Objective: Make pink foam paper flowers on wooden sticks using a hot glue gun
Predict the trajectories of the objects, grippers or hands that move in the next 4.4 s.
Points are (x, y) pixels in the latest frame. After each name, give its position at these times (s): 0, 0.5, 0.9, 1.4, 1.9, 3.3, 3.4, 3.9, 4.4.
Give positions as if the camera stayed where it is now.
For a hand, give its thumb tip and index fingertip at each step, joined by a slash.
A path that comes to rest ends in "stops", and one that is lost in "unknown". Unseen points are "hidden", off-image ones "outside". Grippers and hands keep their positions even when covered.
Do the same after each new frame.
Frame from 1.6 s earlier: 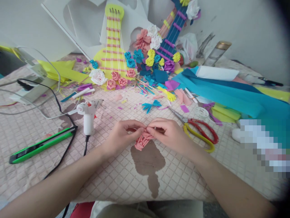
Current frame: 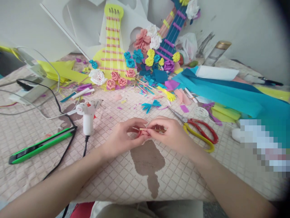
pink folded paper flower: (144, 133) (143, 133) (144, 132) (146, 129) (149, 123) (146, 128) (145, 131) (149, 134) (148, 134)
white hot glue gun: (88, 114) (88, 114) (88, 114) (88, 114) (88, 114) (102, 154) (103, 158) (122, 158) (121, 159)
thin wooden stick: (144, 129) (144, 129) (146, 125) (148, 123) hidden hidden hidden hidden hidden
left hand: (149, 136)/(150, 129) (148, 136)/(149, 129) (147, 137)/(149, 125) (144, 133)/(147, 120) (110, 133)/(113, 132) unknown
right hand: (150, 131)/(147, 132) (145, 131)/(148, 133) (149, 128)/(149, 129) (150, 125)/(148, 127) (154, 119)/(153, 122) (151, 123)/(150, 126) (149, 125)/(149, 129) (146, 129)/(147, 133) (146, 130)/(147, 133)

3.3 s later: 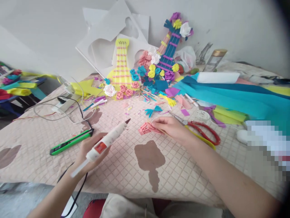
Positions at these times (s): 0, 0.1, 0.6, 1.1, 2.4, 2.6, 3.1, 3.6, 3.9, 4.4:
pink folded paper flower: (147, 128) (147, 131) (150, 134) stops
white hot glue gun: (112, 148) (113, 151) (126, 152) (126, 153) (128, 151) stops
right hand: (151, 124)/(151, 128) (150, 127)/(150, 130) (147, 130)/(149, 133) stops

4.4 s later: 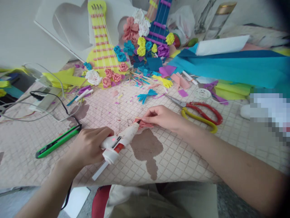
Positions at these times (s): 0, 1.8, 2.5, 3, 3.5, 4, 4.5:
pink folded paper flower: (144, 124) (140, 121) (139, 119) (138, 120) (137, 120) (136, 121) (134, 118)
white hot glue gun: (118, 143) hidden (89, 110) stops
right hand: (141, 120)/(143, 122) (141, 117)/(145, 120) (142, 114)/(140, 118) (143, 116)/(142, 120) (142, 117)/(141, 120) (141, 119)/(141, 120) (141, 117)/(138, 118)

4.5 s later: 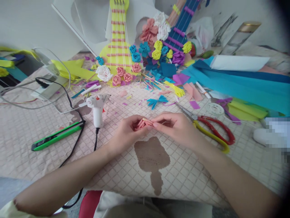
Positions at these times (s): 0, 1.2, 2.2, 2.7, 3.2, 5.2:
pink folded paper flower: (144, 124) (137, 116) (138, 115) (138, 115) (136, 112) (149, 138)
thin wooden stick: (149, 121) (153, 117) (157, 116) (157, 115) (162, 114) (168, 131)
left hand: (152, 127)/(150, 125) (145, 117)/(145, 117) (144, 117)/(144, 118) (144, 117)/(144, 117) (141, 114)/(141, 112) (137, 118)/(138, 126)
right hand: (153, 124)/(149, 125) (162, 121)/(157, 112) (164, 117)/(158, 114) (165, 116)/(159, 113) (168, 114)/(162, 110) unknown

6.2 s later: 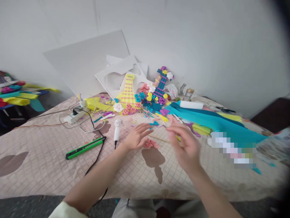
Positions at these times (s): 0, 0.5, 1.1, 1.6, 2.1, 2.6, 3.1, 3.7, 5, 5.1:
pink folded paper flower: (151, 144) (151, 144) (152, 144) (150, 127) (149, 130) (149, 132) (149, 131) stops
left hand: (148, 140)/(155, 133) (154, 147)/(159, 136) (153, 136)/(156, 135) (152, 124)/(152, 125) (149, 126)/(148, 126) (151, 127)/(150, 127) (150, 128)/(150, 126) (150, 128)/(150, 127) (148, 131)/(151, 130) (148, 131)/(151, 130)
right hand: (165, 136)/(159, 127) (166, 121)/(166, 127) (157, 140)/(154, 141) (151, 123)/(149, 120) (151, 130)/(150, 129) (151, 130)/(151, 132) (150, 129)/(150, 128) (150, 130)/(151, 129) stops

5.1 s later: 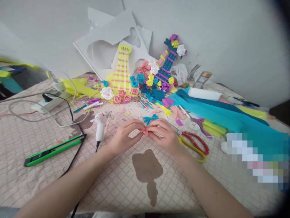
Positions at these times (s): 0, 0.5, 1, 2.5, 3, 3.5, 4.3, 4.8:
pink folded paper flower: (145, 131) (144, 130) (145, 130) (147, 135) (148, 139) (146, 137) (145, 134) (142, 134)
left hand: (142, 133)/(147, 132) (142, 132)/(146, 128) (142, 133)/(147, 128) (147, 138)/(149, 132) (147, 137)/(149, 133) (149, 136)/(148, 135) (146, 135)/(147, 130) (143, 137)/(145, 135)
right hand: (149, 132)/(145, 133) (148, 132)/(145, 131) (149, 132)/(146, 131) (148, 139)/(149, 137) (148, 136)/(150, 139) (147, 135)/(150, 138) (145, 136)/(145, 135) (147, 136)/(145, 137)

